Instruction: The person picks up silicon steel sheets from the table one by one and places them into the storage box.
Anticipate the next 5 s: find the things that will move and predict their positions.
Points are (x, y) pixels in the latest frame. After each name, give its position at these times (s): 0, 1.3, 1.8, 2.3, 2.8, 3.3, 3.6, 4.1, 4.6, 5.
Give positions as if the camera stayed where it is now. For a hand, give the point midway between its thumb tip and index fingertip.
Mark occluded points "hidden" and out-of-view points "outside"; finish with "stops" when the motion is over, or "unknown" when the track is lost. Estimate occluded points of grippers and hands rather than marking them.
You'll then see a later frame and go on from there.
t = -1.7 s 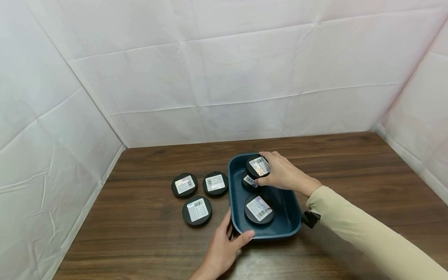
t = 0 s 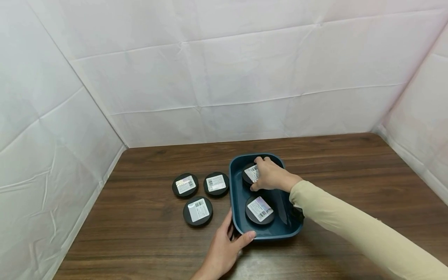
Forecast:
right hand: (254, 172) (254, 174) (254, 174) (255, 172) (258, 168) (259, 173) (262, 173) (264, 178) (266, 184) (265, 187)

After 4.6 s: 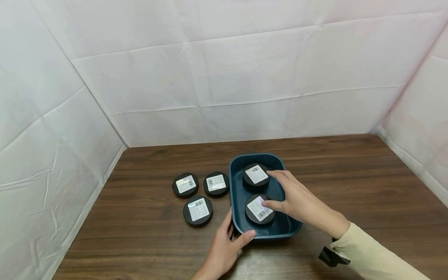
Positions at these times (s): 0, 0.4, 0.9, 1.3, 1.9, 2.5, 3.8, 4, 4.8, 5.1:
right hand: (266, 185) (265, 187) (268, 188) (268, 193) (277, 200) (285, 208) stops

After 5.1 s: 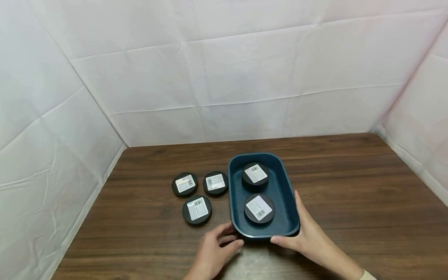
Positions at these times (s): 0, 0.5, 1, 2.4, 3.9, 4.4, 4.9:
left hand: (242, 228) (229, 230) (212, 220) (199, 209) stops

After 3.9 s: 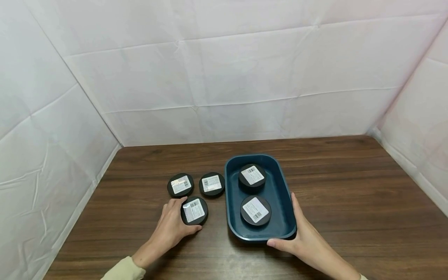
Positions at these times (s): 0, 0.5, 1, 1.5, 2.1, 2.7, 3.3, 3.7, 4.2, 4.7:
black round disc with white label: (194, 211) (193, 210) (193, 208) (194, 209) (202, 210) (207, 209) (212, 204) (223, 206) (235, 205) (242, 204)
left hand: (197, 210) (197, 208) (195, 207) (197, 208) (207, 208) (212, 208) (216, 203) (226, 204) (237, 204) (244, 203)

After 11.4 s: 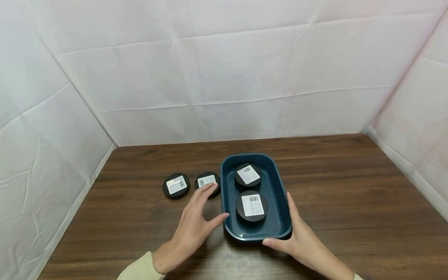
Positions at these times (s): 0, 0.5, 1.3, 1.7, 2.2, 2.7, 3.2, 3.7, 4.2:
left hand: (225, 197) (214, 191) (214, 187) (217, 184) (217, 182) (215, 180) (215, 178) (215, 180) (215, 182)

